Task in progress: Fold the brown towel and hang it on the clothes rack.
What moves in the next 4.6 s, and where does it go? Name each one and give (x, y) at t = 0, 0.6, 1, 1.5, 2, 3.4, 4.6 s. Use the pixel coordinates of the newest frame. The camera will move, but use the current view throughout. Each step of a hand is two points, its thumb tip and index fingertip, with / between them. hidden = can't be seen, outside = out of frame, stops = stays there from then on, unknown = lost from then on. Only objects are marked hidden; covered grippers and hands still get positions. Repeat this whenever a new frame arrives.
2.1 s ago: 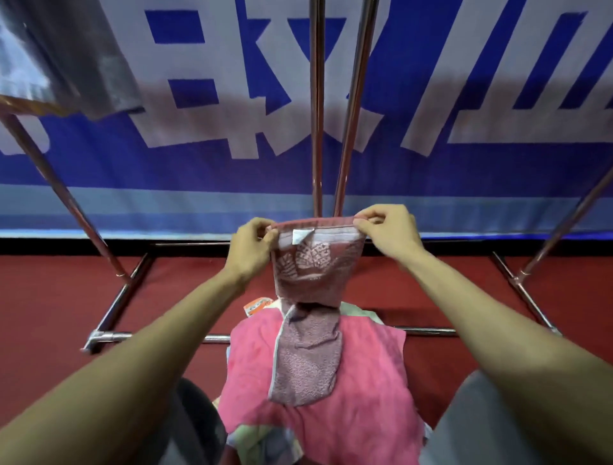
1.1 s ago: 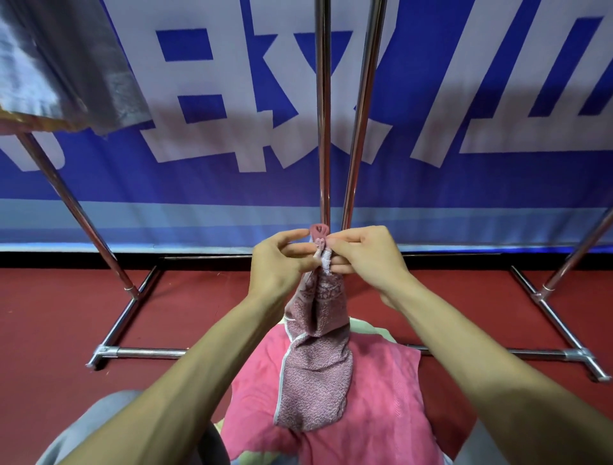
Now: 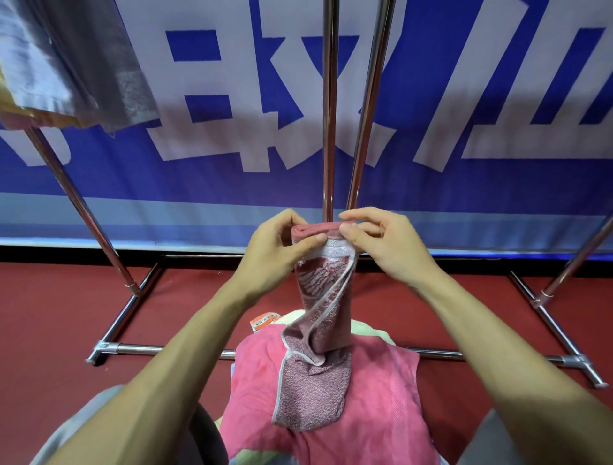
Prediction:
brown patterned towel: (324, 326) (323, 305) (327, 214) (363, 111) (367, 141) (283, 178) (289, 157)
left hand: (325, 237)/(310, 240) (301, 170)/(306, 175) outside unknown
right hand: (339, 228)/(337, 220) (332, 185)/(339, 198) outside unknown

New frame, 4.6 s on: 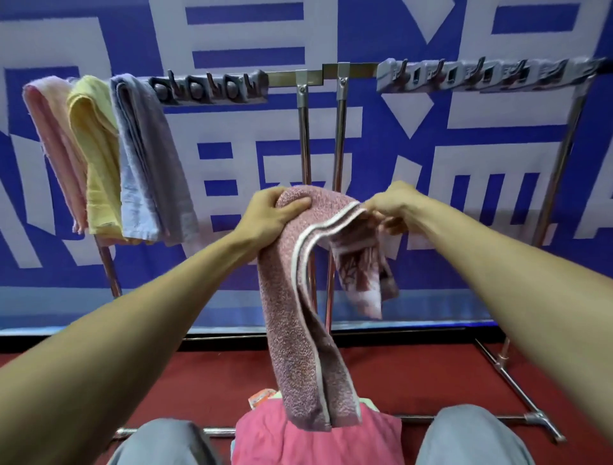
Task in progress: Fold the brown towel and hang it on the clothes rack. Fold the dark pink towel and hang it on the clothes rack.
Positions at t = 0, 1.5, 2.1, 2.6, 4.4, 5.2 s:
brown patterned towel: (285, 268) (239, 124) (183, 150) (193, 164) hidden hidden
dark pink towel: (321, 443) (321, 443) (321, 443) (321, 443) (321, 443) (339, 452)
left hand: (310, 200)/(308, 204) (208, 141)/(208, 144) (160, 78)/(157, 80) (165, 104)/(164, 111) (345, 393)/(351, 394) (360, 405)/(364, 397)
right hand: (363, 216)/(370, 219) (261, 110)/(245, 110) (184, 76)/(177, 82) (189, 103)/(201, 113) (380, 371)/(379, 374) (388, 414)/(384, 417)

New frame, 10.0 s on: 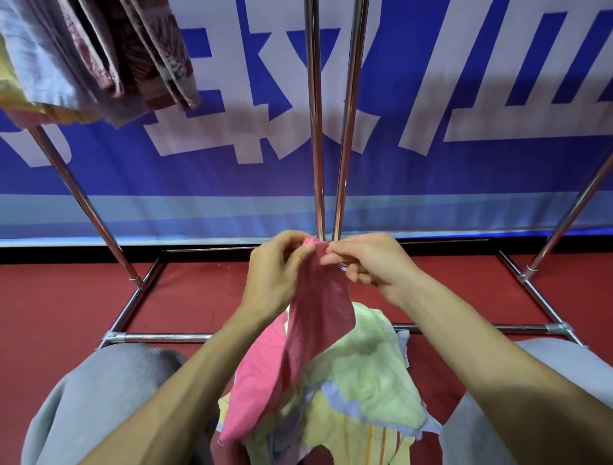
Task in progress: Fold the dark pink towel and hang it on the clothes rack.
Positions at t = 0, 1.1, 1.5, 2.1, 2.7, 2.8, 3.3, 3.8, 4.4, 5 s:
dark pink towel: (302, 326) (286, 338) (286, 321) (270, 193) (268, 107) (268, 132) (310, 291) (311, 309) (316, 307) (314, 317)
left hand: (312, 241)/(319, 241) (270, 252)/(278, 256) (264, 235)/(267, 218) outside outside outside (253, 168)/(265, 171) (294, 225)/(299, 223) (313, 222)/(314, 220) (292, 232)/(302, 216)
right hand: (330, 247)/(325, 253) (347, 282)/(356, 284) (352, 236)/(358, 234) outside outside outside (343, 149)/(346, 157) (318, 219)/(314, 222) (316, 220)/(313, 225) (317, 226)/(317, 228)

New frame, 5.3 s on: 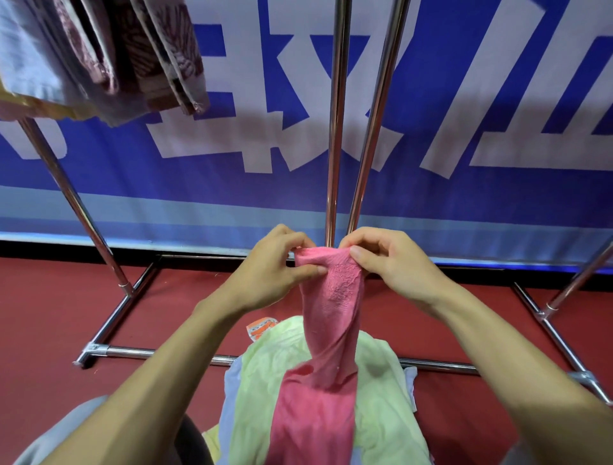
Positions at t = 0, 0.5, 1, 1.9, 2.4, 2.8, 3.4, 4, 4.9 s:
dark pink towel: (326, 369) (331, 328) (351, 35) (337, 85) (311, 191) (306, 52) outside outside outside
left hand: (328, 270)/(320, 252) (349, 168)/(336, 166) unknown
right hand: (346, 251)/(338, 255) (373, 159)/(366, 146) unknown

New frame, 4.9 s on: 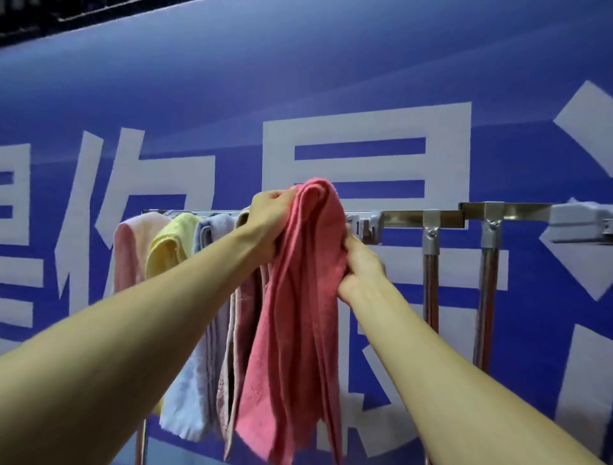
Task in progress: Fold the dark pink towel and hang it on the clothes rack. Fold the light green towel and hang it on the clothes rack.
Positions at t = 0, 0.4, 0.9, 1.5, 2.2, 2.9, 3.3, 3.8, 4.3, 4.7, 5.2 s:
dark pink towel: (302, 312) (314, 332) outside stops
left hand: (301, 189)/(302, 207) (311, 231)/(306, 228) (323, 263)/(337, 264) outside outside outside outside outside outside outside outside
right hand: (329, 223)/(324, 228) (329, 253)/(336, 271) (361, 279)/(354, 284) outside outside outside outside outside outside outside outside

